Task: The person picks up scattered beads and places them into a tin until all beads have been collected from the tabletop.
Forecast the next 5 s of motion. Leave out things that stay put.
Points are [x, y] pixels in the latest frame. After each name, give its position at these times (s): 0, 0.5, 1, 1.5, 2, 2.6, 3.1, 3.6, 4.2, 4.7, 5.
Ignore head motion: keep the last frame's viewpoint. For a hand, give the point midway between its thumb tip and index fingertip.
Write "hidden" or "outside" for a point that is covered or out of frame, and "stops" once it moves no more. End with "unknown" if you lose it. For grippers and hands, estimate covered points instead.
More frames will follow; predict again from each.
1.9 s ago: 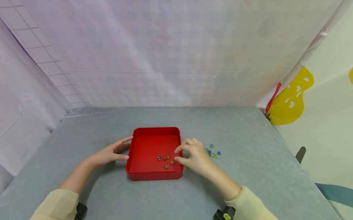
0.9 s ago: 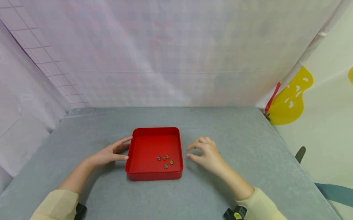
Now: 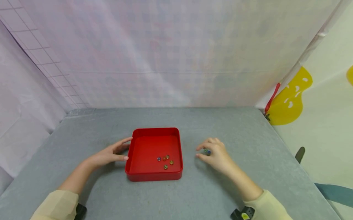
right hand: [201, 152] [206, 151] [209, 154] [212, 156] [212, 156] [212, 157] [212, 159] [212, 158] [209, 155] [208, 153] [205, 152]

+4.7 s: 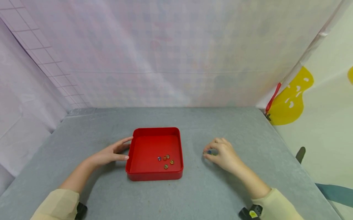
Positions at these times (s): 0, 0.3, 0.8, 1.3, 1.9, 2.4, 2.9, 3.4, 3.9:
green glass bead: [204, 153] [202, 153] [197, 152] [193, 150] [188, 149] [182, 148] [177, 147] [173, 147] [169, 148]
right hand: [208, 153] [206, 152] [201, 152] [197, 149] [191, 149] [186, 148] [181, 147] [177, 147] [174, 147]

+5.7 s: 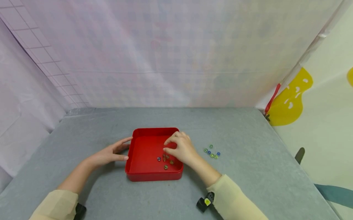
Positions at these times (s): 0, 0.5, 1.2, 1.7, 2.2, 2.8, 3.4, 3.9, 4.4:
right hand: [170, 147] [170, 147] [175, 147] [179, 147] [184, 147] [190, 148] [196, 147] [201, 147] [206, 147]

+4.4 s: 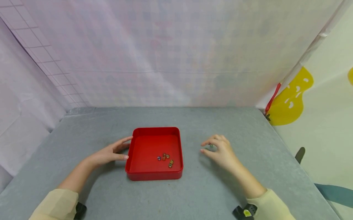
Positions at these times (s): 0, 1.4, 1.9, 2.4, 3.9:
right hand: [206, 147] [222, 148] [223, 151] stops

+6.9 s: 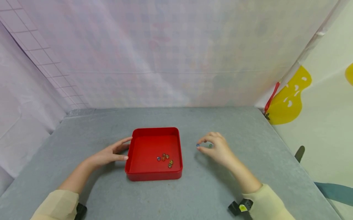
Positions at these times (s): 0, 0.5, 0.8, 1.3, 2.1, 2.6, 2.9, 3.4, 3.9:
blue glass bead: [198, 145] [193, 146] [190, 145] [184, 145] [173, 150] [169, 153] [167, 155] [165, 158] [163, 159]
right hand: [202, 145] [197, 145] [194, 145] [188, 145] [178, 150] [174, 153] [172, 156] [169, 158] [168, 159]

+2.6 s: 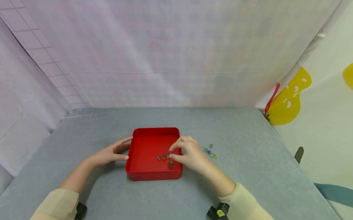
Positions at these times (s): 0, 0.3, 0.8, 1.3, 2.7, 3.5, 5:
blue glass bead: [170, 153] [168, 155] [165, 158] [163, 158] [162, 162] stops
right hand: [175, 153] [173, 156] [170, 158] [168, 159] [174, 157] [183, 154] [199, 150]

